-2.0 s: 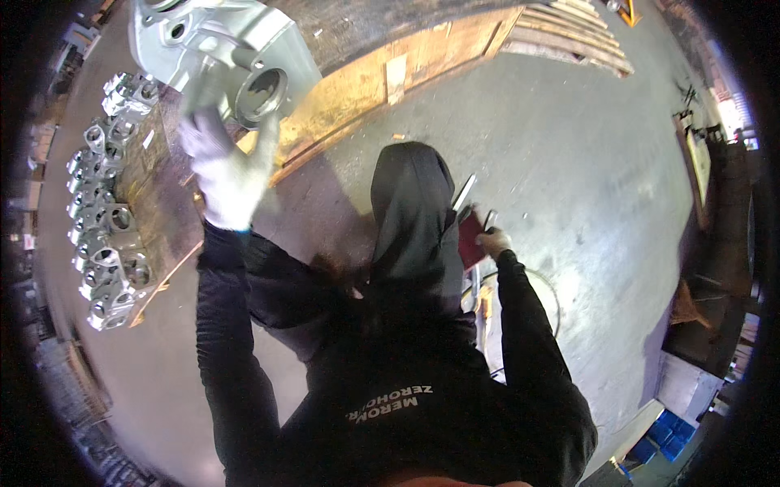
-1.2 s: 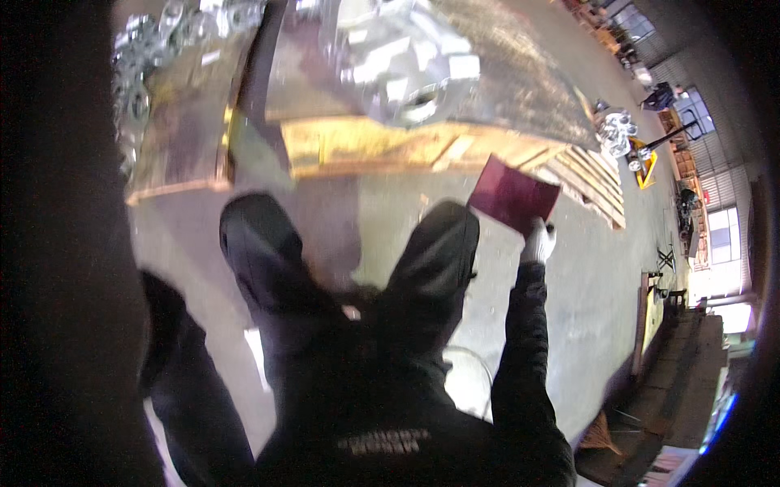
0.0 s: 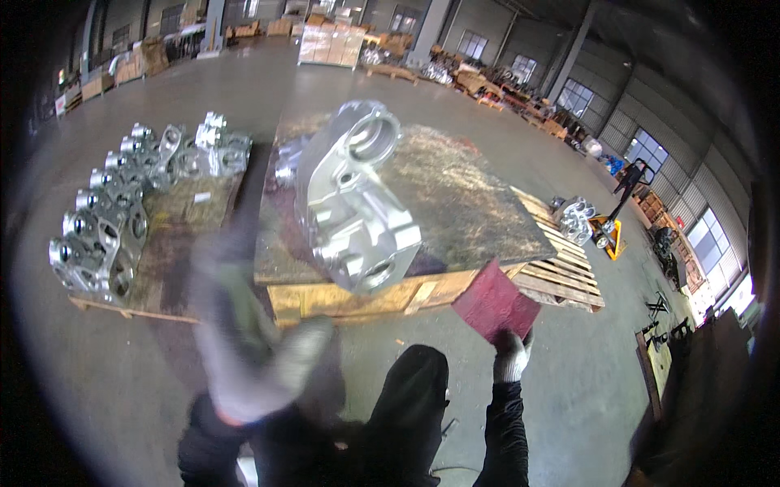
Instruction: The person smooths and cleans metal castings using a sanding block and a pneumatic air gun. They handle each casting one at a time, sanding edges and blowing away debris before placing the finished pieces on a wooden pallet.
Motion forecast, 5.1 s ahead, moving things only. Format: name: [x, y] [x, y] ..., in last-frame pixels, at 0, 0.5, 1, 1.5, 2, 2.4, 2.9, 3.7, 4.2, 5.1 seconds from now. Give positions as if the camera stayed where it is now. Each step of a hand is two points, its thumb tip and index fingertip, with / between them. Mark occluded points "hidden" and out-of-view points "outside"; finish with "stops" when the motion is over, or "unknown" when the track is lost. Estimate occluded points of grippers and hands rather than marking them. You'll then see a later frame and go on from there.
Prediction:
maroon sanding pad: [496, 306] [375, 325] [374, 328] [387, 289] [368, 297] [395, 278] [373, 284] [455, 249] [374, 172] [379, 147]
left hand: [293, 317]/[259, 258] [378, 344]/[372, 324] [378, 352]/[365, 334] [364, 279]/[345, 245] [403, 227]/[407, 208] [403, 226]/[407, 213] [406, 225]/[408, 211] [380, 153]/[378, 129] [388, 114]/[386, 111] [363, 113]/[366, 110]
right hand: [511, 334]/[520, 322] [401, 342]/[397, 323] [372, 342]/[364, 331] [400, 318]/[391, 302] [370, 300]/[370, 284] [382, 300]/[375, 279] [363, 300]/[363, 291] [448, 265]/[448, 242] [373, 173]/[375, 166] [383, 140]/[367, 137]

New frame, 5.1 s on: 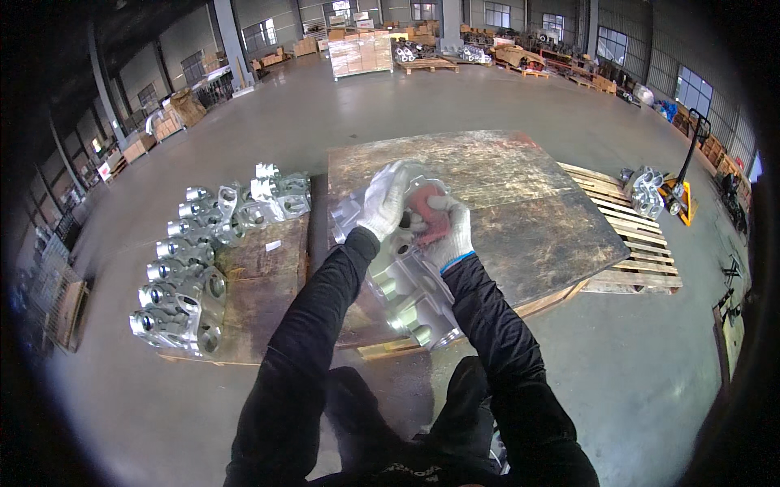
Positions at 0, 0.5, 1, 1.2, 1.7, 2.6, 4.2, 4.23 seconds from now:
silver metal casting: [402, 256] [400, 259] [404, 264] [403, 262] [409, 267] [415, 264] [407, 282] [408, 283]
maroon sanding pad: [428, 213] [407, 233] [432, 213] [422, 213] [414, 222] [506, 283] [364, 329] [366, 321]
left hand: [403, 176]/[406, 166] [405, 176]/[407, 167] [405, 176]/[406, 163] [401, 177]/[403, 163] [415, 178]/[412, 162] [421, 166]/[412, 155] [357, 268]/[351, 256] [356, 268]/[350, 256]
right hand: [429, 206]/[413, 203] [411, 236]/[420, 232] [447, 199]/[426, 191] [423, 210]/[411, 209] [424, 229]/[428, 220] [508, 294]/[503, 279] [367, 338]/[363, 331] [365, 336]/[360, 331]

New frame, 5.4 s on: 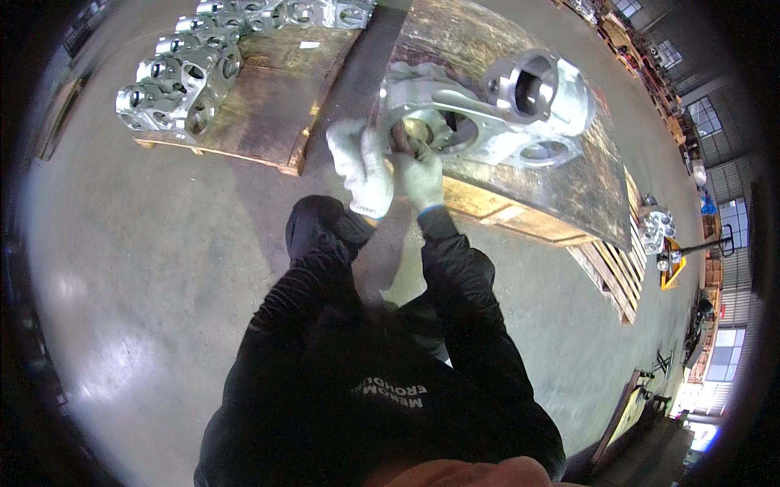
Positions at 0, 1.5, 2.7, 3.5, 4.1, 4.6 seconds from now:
silver metal casting: [497, 116] [499, 124] [510, 123] [506, 126] [506, 126] [519, 140]
maroon sanding pad: [400, 140] [413, 116] [419, 118] [421, 137] [514, 205] [531, 170]
left hand: [375, 131]/[366, 122] [427, 143]/[424, 143] [433, 142]/[434, 140] [414, 152]/[410, 140] [497, 201]/[494, 170] [571, 148]/[563, 135]
right hand: [408, 160]/[407, 145] [594, 97]/[584, 95] [580, 98]/[585, 100] [548, 157]/[568, 150] [505, 212]/[523, 203] [531, 186]/[534, 184]

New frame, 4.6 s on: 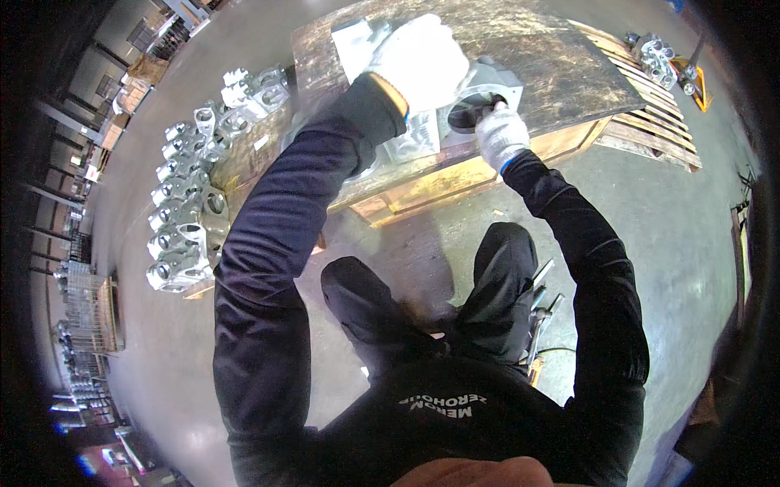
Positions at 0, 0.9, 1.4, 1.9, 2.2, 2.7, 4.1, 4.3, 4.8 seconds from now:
silver metal casting: [414, 112] [395, 122] [394, 122] [381, 112] stops
maroon sanding pad: [478, 113] [445, 137] [452, 140] [478, 179] [479, 171] [479, 143] [475, 169] [491, 193] [532, 178]
left hand: [459, 75]/[442, 72] [409, 89]/[414, 73] [420, 94]/[416, 84] [471, 169]/[476, 166] [472, 162]/[473, 160] [477, 131]/[477, 124] [475, 176]/[472, 162] [496, 190]/[482, 174] [464, 153]/[407, 137]
right hand: [489, 128]/[492, 123] [454, 145]/[457, 128] [452, 154]/[454, 135] [491, 170]/[478, 158] [516, 143]/[536, 133] [477, 75]/[488, 65] [528, 153]/[532, 145] [512, 188]/[488, 179] [533, 190]/[532, 168]

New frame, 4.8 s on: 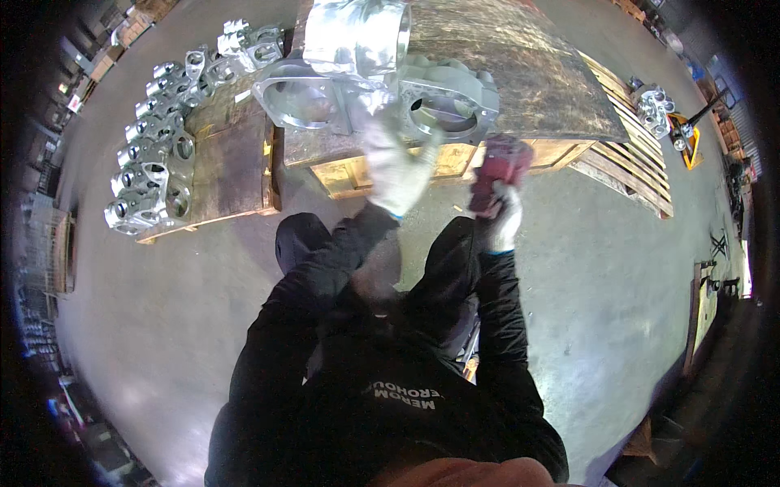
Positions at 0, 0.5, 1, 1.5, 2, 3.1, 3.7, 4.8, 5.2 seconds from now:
silver metal casting: [363, 75] [366, 69] [360, 76] [360, 70] [361, 74] [361, 74] [351, 79] [374, 78] [339, 96]
maroon sanding pad: [497, 174] [481, 151] [445, 145] [430, 158] [450, 160] [445, 101] [351, 41] [461, 98] [424, 108]
left hand: [435, 132]/[383, 106] outside outside outside outside outside outside outside outside
right hand: [496, 184]/[500, 165] [471, 157]/[476, 134] [463, 175]/[441, 149] [440, 174]/[431, 149] [449, 165]/[439, 151] [464, 129]/[450, 85] [351, 35]/[345, 37] [462, 106]/[458, 104] [430, 118]/[423, 106]

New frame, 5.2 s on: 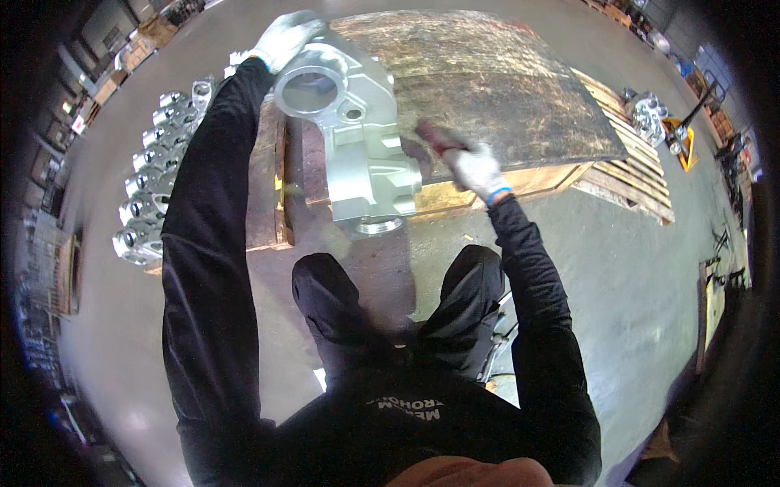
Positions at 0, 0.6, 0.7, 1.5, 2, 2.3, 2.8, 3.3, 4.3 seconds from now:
silver metal casting: [356, 134] [336, 135] [333, 135] [338, 133] [344, 137] [348, 137] [354, 131] [373, 130] [310, 71]
maroon sanding pad: [441, 146] [439, 197] [434, 167] [452, 198] [386, 66] [406, 86] [415, 103] [552, 238] [460, 146]
left hand: [313, 31]/[319, 23] [297, 26]/[300, 27] [295, 25]/[299, 27] [303, 23]/[298, 21] [299, 35]/[310, 33] [300, 36]/[309, 32] [322, 29]/[317, 26] [328, 16]/[331, 19] [306, 42]/[303, 27]
right hand: [449, 156]/[440, 144] [444, 212]/[441, 184] [443, 192]/[438, 167] [460, 199]/[453, 207] [389, 70]/[392, 68] [410, 87]/[412, 83] [412, 96]/[409, 100] [552, 223]/[553, 212] [445, 139]/[448, 136]

